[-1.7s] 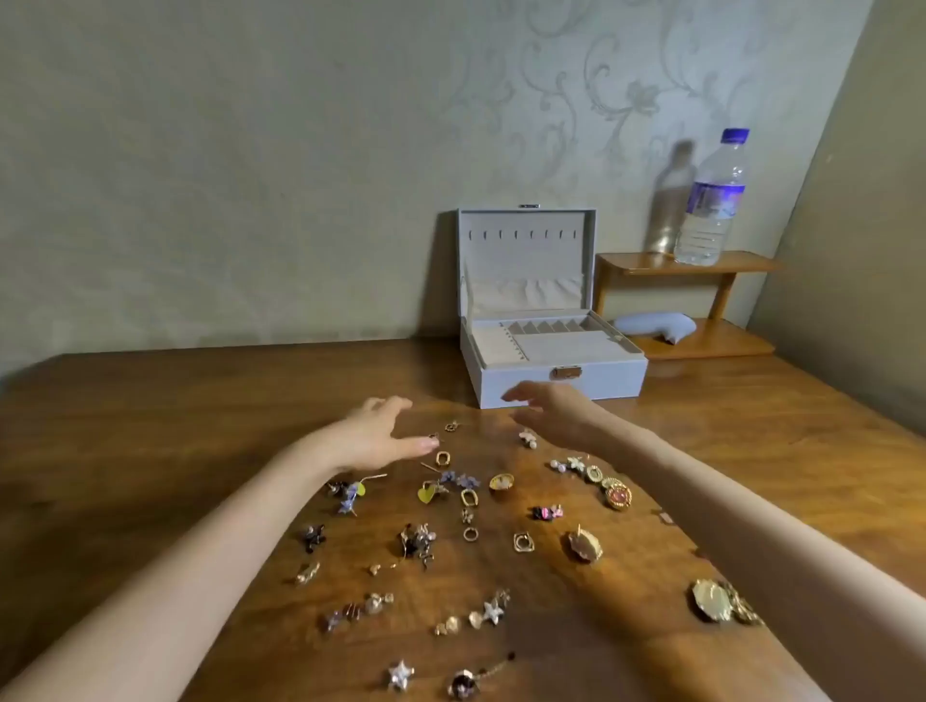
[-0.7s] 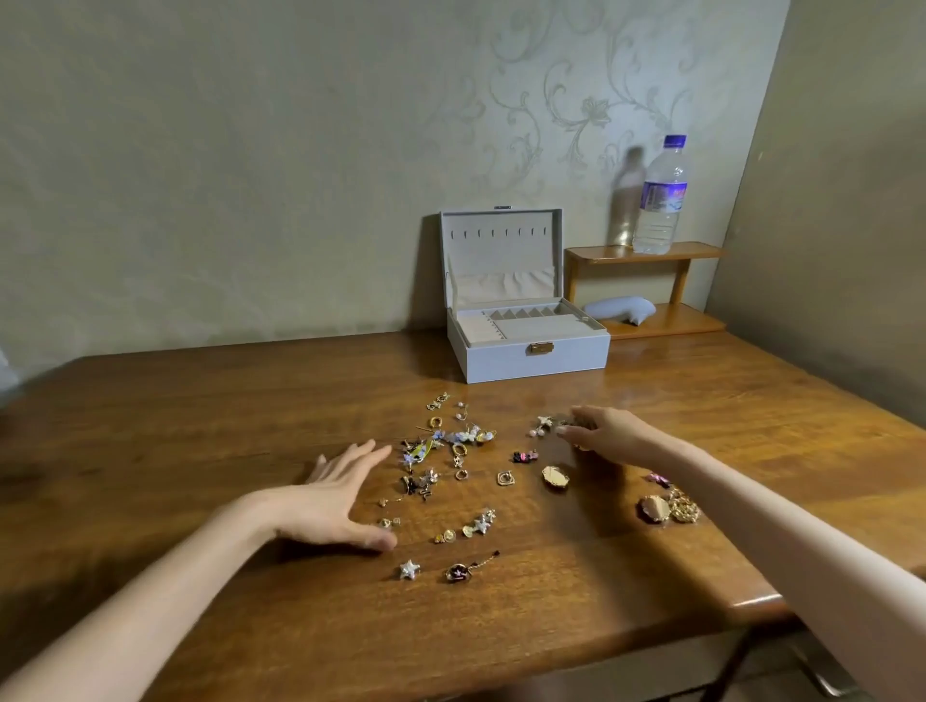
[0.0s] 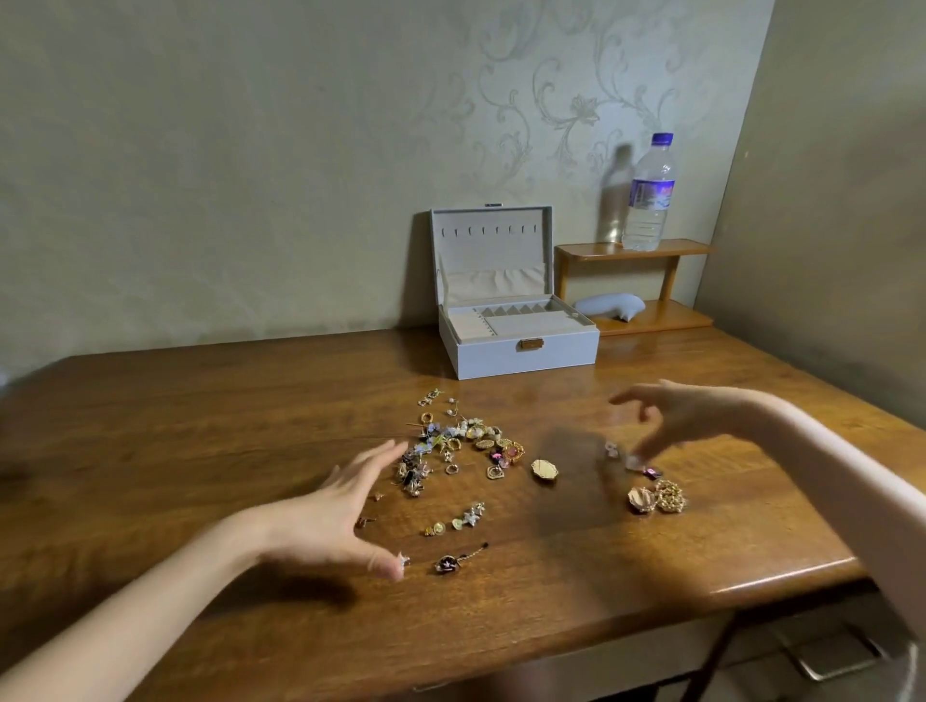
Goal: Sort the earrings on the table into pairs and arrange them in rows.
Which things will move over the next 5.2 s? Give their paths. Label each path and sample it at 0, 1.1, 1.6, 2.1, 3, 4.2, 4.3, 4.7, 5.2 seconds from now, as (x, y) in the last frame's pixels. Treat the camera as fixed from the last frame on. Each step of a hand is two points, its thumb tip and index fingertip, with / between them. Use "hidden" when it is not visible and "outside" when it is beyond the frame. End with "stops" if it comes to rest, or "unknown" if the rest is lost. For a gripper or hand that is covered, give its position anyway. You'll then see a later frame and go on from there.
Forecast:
pink oval earring with gold back: (544, 470) (544, 470) (544, 470) (544, 470) (492, 498) (408, 428) (405, 428) (398, 434) (396, 436)
pink oval earring with gold back: (641, 499) (641, 499) (641, 499) (641, 499) (514, 511) (523, 436) (524, 427) (486, 445) (441, 431)
left hand: (409, 578)/(411, 435) (478, 496)/(447, 406) (439, 390)/(422, 371) (468, 385)/(495, 412) (490, 487)/(481, 473) (414, 430)/(408, 421) (408, 428)/(406, 420) (399, 434)/(405, 422) (398, 434)/(399, 422)
right hand: (627, 463)/(602, 401) (553, 423)/(542, 400) (532, 433)/(517, 430) (532, 428)/(505, 422) (514, 507)/(502, 480) (514, 430)/(509, 422) (515, 420)/(509, 408) (485, 444)/(472, 437) (444, 432)/(437, 424)

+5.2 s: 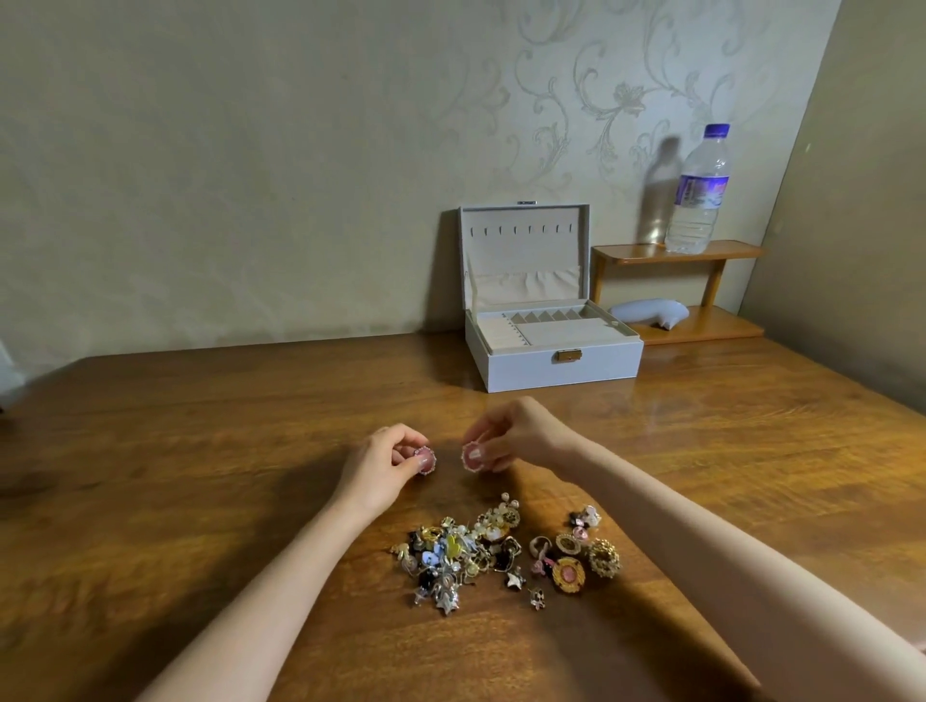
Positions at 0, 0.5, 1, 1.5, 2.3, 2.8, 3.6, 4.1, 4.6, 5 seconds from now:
pink oval earring with gold back: (473, 456) (453, 455) stops
round gold earring with coral center: (569, 575) (569, 575) (569, 575) (568, 574) hidden hidden (528, 465) (538, 436) (538, 446) (541, 455)
round gold earring with coral center: hidden hidden hidden hidden hidden (496, 487) (491, 451) stops
left hand: (425, 455)/(426, 441) (430, 452)/(431, 436) (466, 446)/(463, 420) (504, 539)/(505, 520) (498, 514)/(494, 507) (490, 485)/(496, 466) (416, 425)/(425, 421) stops
right hand: (476, 456)/(468, 446) (454, 451)/(451, 440) (504, 472)/(498, 453) (555, 609)/(536, 560) (561, 521)/(544, 515) (493, 498)/(502, 491) (495, 448)/(505, 450) (543, 431)/(535, 419) (541, 446)/(528, 438) (539, 441)/(520, 444)

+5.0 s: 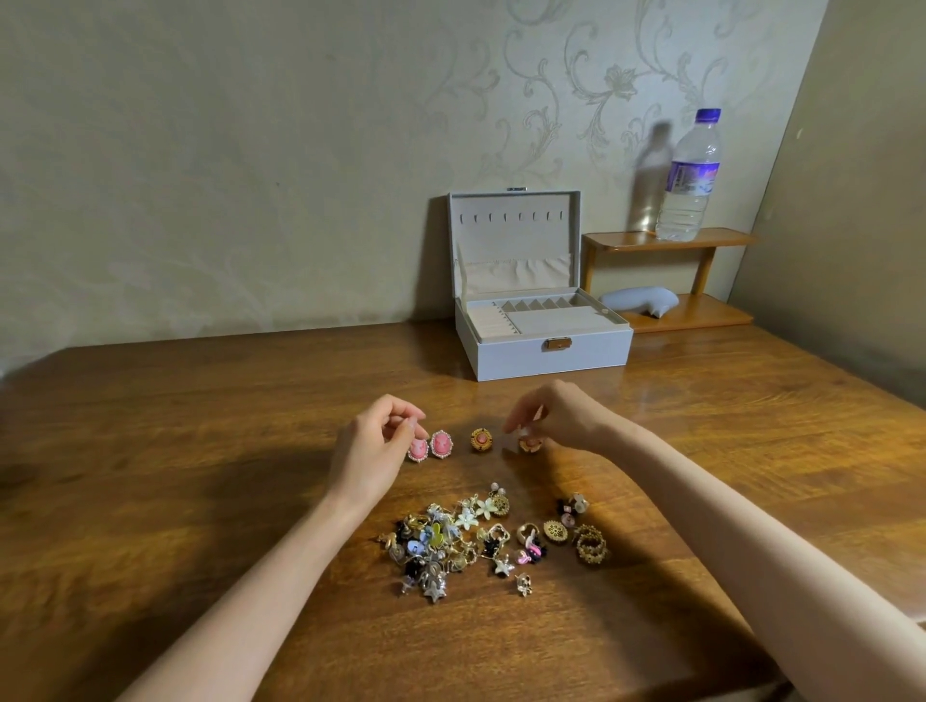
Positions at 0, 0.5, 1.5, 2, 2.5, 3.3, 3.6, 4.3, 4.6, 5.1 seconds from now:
round gold earring with coral center: (530, 443) (514, 439) (505, 438) stops
small oval cameo earring: (556, 531) (556, 531) (556, 531) (556, 531) (556, 531) (560, 508) (583, 489) (557, 487) (545, 503) (520, 461)
small oval cameo earring: (499, 505) (499, 505) (499, 505) (499, 505) (499, 505) (504, 552) (501, 543) (462, 469) (464, 472) hidden
blue flower earring with yellow leaf: (437, 534) (437, 534) (437, 534) (440, 555) (433, 584) stops
left hand: (409, 416)/(419, 413) (414, 418)/(423, 415) (445, 494)/(449, 485) (441, 548)/(457, 531) (460, 494)/(465, 490) (511, 556)/(505, 534) (506, 549)/(500, 536) (464, 478)/(475, 469) (461, 469)/(473, 464) (451, 476)/(457, 473)
right hand: (527, 429)/(509, 432) (519, 440)/(510, 430) (525, 423)/(504, 410) (512, 492)/(472, 494) (560, 516)/(537, 499) (557, 528)/(554, 504) (580, 502)/(580, 485) (556, 493)/(556, 481) (548, 514)/(544, 500) (517, 478)/(506, 465)

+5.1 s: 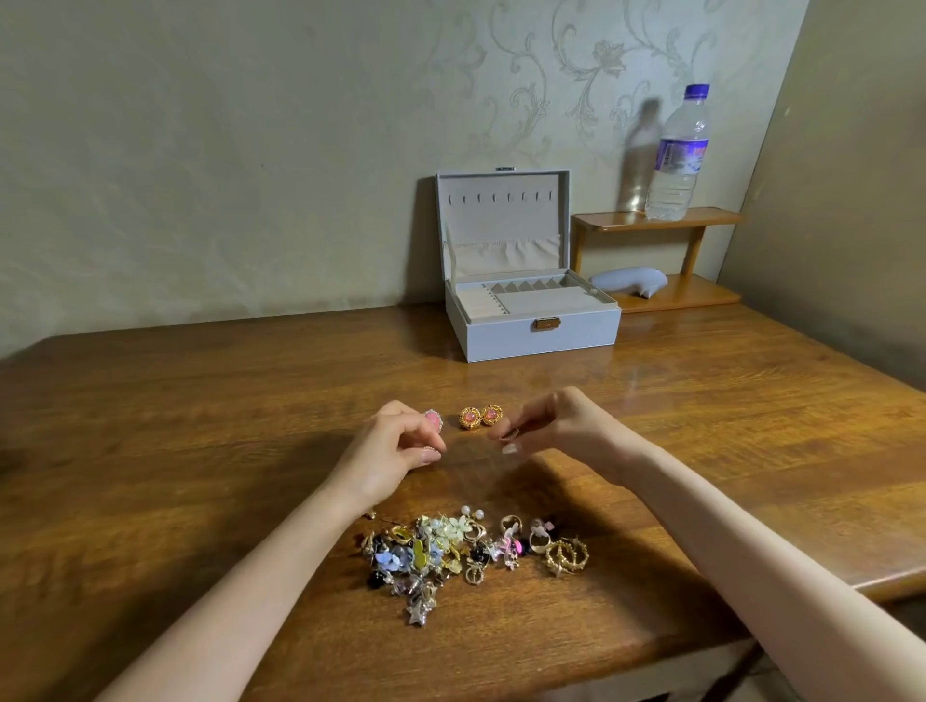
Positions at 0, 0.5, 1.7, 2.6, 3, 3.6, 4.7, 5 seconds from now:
small oval cameo earring: (508, 437) (478, 455) (489, 456) (544, 428) (542, 412) stops
small oval cameo earring: hidden hidden (449, 461) (515, 430) (523, 410) stops
textured gold hoop earring: (560, 557) (560, 557) (560, 557) (560, 557) (560, 557) (560, 557) (563, 536) (526, 508)
textured gold hoop earring: (574, 553) (574, 553) (574, 553) (574, 553) (574, 553) (574, 553) (578, 531) (542, 507)
left hand: (440, 453)/(446, 450) (446, 447)/(442, 443) (461, 467)/(456, 450) (530, 434)/(522, 412) (532, 404)/(527, 390) (523, 410)/(511, 380) (493, 512)/(476, 497) (528, 474)/(514, 454)
right hand: (504, 453)/(494, 441) (472, 453)/(478, 459) (488, 462)/(486, 448) (542, 437)/(544, 423) (538, 418)/(538, 400) (540, 411)/(535, 379) (565, 557)/(557, 518) (519, 496)/(515, 462)

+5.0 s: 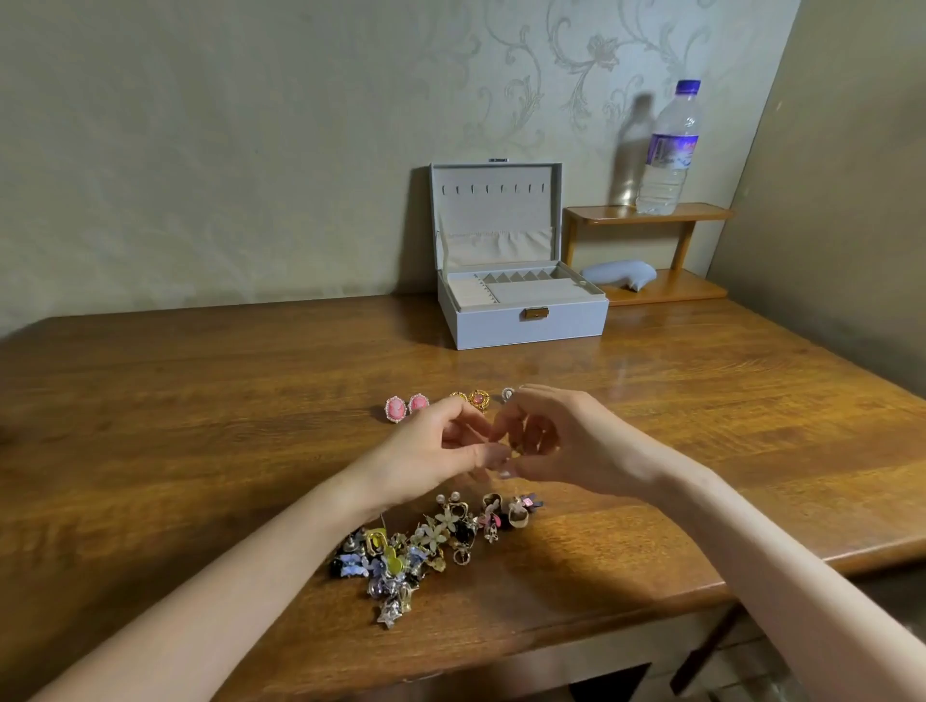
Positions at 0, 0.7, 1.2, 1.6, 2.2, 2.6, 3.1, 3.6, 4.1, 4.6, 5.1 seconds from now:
textured gold hoop earring: (507, 485) (436, 432) (429, 432) (404, 448) (404, 438) (401, 433) stops
textured gold hoop earring: (522, 484) (450, 436) (444, 421) (456, 448) (436, 435) (424, 432) stops
left hand: (508, 452)/(496, 434) (435, 424)/(437, 418) (429, 422)/(427, 422) (408, 431)/(400, 431) (414, 443)/(417, 411) (400, 434)/(406, 400) (391, 448)/(397, 421) (417, 520)/(405, 509) (438, 561)/(429, 527) (383, 548)/(397, 526) (351, 522)/(364, 517)
right hand: (500, 473)/(497, 440) (459, 443)/(443, 411) (456, 424)/(439, 402) (459, 428)/(447, 425) (447, 444)/(426, 416) (430, 444)/(416, 406) (446, 449)/(435, 416) (463, 504)/(453, 497) (453, 518)/(435, 505) (472, 493)/(457, 490) (514, 480)/(499, 476)

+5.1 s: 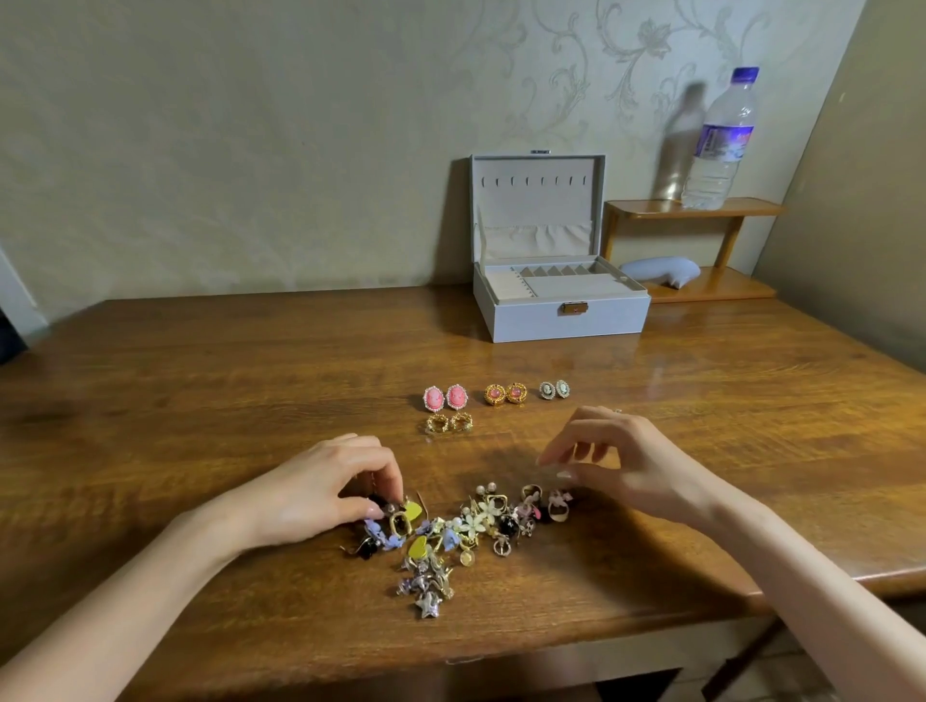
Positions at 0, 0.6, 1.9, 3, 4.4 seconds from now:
small gold ring earring: (558, 510) (561, 507) (554, 443) (534, 425) (521, 417)
small gold ring earring: (531, 494) (531, 494) (514, 444) (507, 423) (504, 418)
left hand: (393, 506)/(406, 502) (501, 481)/(517, 472) (530, 448)/(513, 430) (517, 421)/(509, 398) (530, 490)/(521, 483)
right hand: (555, 474)/(541, 469) (552, 535)/(546, 504) (550, 453)/(552, 432) (531, 430)/(535, 400) (554, 492)/(549, 478)

